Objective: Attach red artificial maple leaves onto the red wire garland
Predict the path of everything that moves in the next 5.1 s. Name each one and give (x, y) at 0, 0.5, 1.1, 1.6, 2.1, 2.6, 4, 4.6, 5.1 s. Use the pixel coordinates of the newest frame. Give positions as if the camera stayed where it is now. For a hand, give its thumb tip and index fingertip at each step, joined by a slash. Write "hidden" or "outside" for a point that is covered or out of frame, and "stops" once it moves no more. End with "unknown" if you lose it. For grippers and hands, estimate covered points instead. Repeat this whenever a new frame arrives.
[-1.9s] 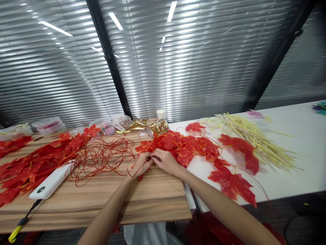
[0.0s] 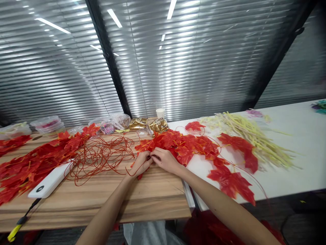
red artificial maple leaf sprig: (147, 150) (149, 146) (145, 142) (132, 140) (144, 142) (143, 142) (144, 144) (145, 144) (146, 146)
left hand: (152, 159)/(153, 162) (155, 155)/(157, 155) (153, 151)/(153, 150) (137, 141)/(136, 141) (150, 148)/(151, 150) (152, 149)/(151, 150) (154, 150)/(154, 150) stops
right hand: (153, 157)/(150, 158) (155, 151)/(152, 152) (157, 145)/(156, 147) (159, 145)/(157, 143) (156, 147)/(156, 147) (154, 149)/(153, 150) stops

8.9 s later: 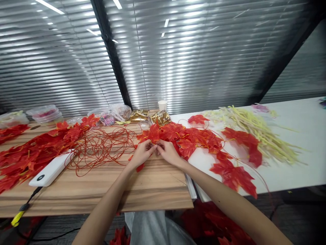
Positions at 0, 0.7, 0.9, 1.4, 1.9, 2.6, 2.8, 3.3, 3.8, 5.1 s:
red artificial maple leaf sprig: (153, 137) (154, 140) (154, 139) (148, 137) (141, 134) stops
left hand: (158, 147)/(156, 149) (152, 150)/(157, 150) (155, 148)/(157, 150) (154, 141)/(154, 144) (148, 135)/(147, 142) (154, 141)/(153, 146) (154, 141)/(153, 144) stops
right hand: (158, 146)/(155, 148) (158, 146)/(154, 148) (158, 146)/(153, 147) (157, 144)/(153, 145) (160, 139)/(159, 136) (158, 139)/(158, 139) (157, 140)/(157, 141) (158, 141)/(155, 142) stops

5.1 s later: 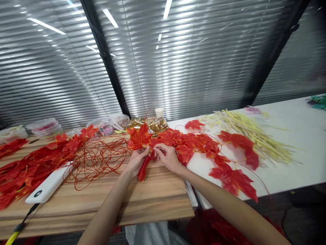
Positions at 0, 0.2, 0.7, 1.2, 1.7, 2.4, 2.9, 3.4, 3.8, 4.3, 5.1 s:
red artificial maple leaf sprig: (141, 142) (140, 142) (142, 142) (142, 142) (143, 142) (144, 142) (146, 142) (146, 143) (147, 143) (147, 144) (149, 145)
right hand: (155, 149)/(153, 151) (156, 149)/(153, 151) (155, 149)/(153, 152) (154, 151)/(152, 153) (154, 152)/(152, 153) (154, 153)/(151, 153) (154, 154)/(151, 155) stops

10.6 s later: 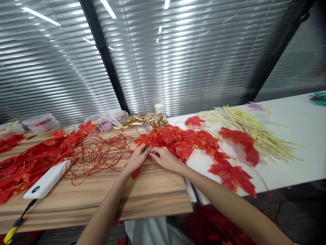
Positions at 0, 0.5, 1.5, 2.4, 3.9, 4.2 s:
red artificial maple leaf sprig: (150, 140) (150, 140) (151, 141) (144, 140) stops
left hand: (152, 148)/(151, 153) (152, 148)/(151, 153) (150, 149)/(152, 153) (150, 145)/(149, 147) stops
right hand: (151, 154)/(150, 156) (151, 154)/(150, 156) (152, 154)/(151, 155) (153, 149)/(150, 149) stops

